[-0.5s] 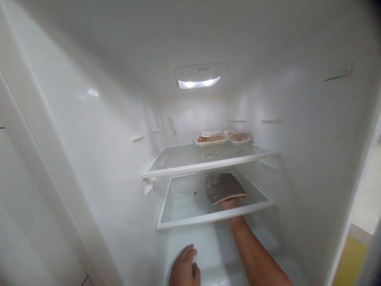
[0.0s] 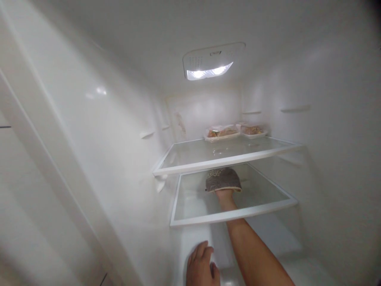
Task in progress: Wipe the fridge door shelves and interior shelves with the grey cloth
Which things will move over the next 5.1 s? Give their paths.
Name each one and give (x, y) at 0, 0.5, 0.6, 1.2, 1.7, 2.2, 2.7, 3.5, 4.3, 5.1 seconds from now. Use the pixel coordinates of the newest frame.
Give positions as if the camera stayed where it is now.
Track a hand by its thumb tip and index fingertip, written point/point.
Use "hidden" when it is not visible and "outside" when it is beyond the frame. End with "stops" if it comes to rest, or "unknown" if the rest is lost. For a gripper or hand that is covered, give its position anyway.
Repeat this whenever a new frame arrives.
grey patterned cloth: hidden (196, 225) (207, 239) (347, 260) (253, 186) (191, 218) (195, 211) (195, 181) (196, 187) (197, 202)
left hand: (210, 271)/(213, 251) (213, 261)/(214, 246) (213, 262)/(217, 249) (202, 264)/(207, 245) (201, 264)/(208, 245) (208, 257)/(219, 254) (208, 214)/(199, 201) (207, 178)/(198, 172) (211, 187)/(202, 179) (210, 207)/(200, 192)

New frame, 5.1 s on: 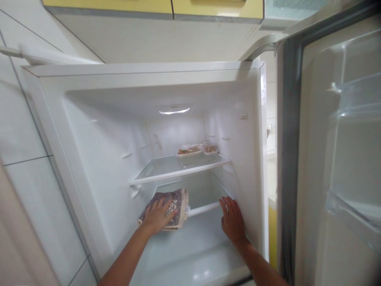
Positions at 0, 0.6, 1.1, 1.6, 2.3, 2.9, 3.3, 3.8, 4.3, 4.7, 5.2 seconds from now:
grey patterned cloth: (167, 208) (167, 194) (168, 190) (199, 182) (199, 182) (200, 182) (207, 180) (213, 196) (213, 199) (208, 198) (163, 210)
left hand: (176, 210)/(171, 200) (176, 195)/(170, 188) (177, 188)/(171, 183) (204, 183)/(203, 173) (209, 184)/(200, 184) (208, 185)/(203, 179) (218, 184)/(212, 178) (223, 206)/(222, 193) (227, 205)/(222, 194) (220, 198)/(212, 191) (173, 210)/(169, 202)
right hand: (228, 215)/(220, 201) (227, 215)/(220, 201) (226, 214)/(220, 201) (226, 215)/(220, 200) (227, 224)/(222, 203) (231, 245)/(225, 228) (233, 244)/(231, 223) (231, 228)/(233, 209) (231, 225)/(225, 216) (234, 223)/(232, 205) (235, 221)/(232, 204)

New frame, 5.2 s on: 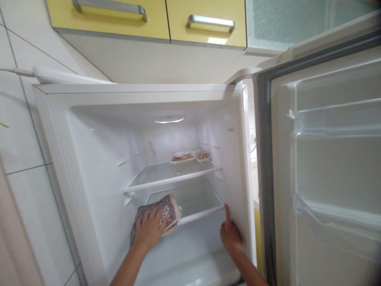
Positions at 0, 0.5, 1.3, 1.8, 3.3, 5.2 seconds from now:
grey patterned cloth: (156, 218) (168, 210) (201, 191) (160, 198) (181, 211) hidden
left hand: (165, 218)/(161, 210) (180, 211)/(177, 203) (211, 192)/(206, 185) (173, 194)/(168, 189) (186, 217)/(188, 206) unknown
right hand: (226, 227)/(223, 210) (221, 224)/(217, 207) (222, 224)/(218, 207) (222, 224)/(218, 208) (223, 225)/(218, 208) (216, 226)/(211, 213)

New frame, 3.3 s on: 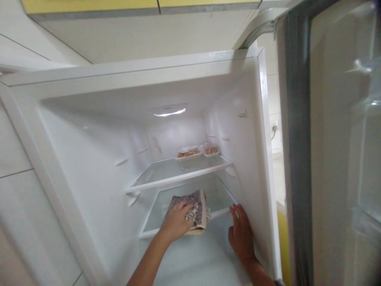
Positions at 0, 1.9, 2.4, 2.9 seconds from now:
grey patterned cloth: (187, 211) hidden hidden (142, 208)
right hand: (235, 226)/(229, 208) (227, 227)/(221, 213) (226, 226)/(222, 213) (229, 231)/(221, 213)

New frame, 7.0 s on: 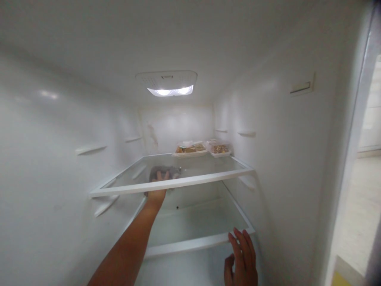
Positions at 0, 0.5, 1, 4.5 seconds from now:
grey patterned cloth: (163, 177) (188, 174) (213, 170) (229, 179)
right hand: (234, 254)/(228, 237) (232, 253)/(228, 236) (234, 256)/(228, 236) (231, 186)/(227, 180)

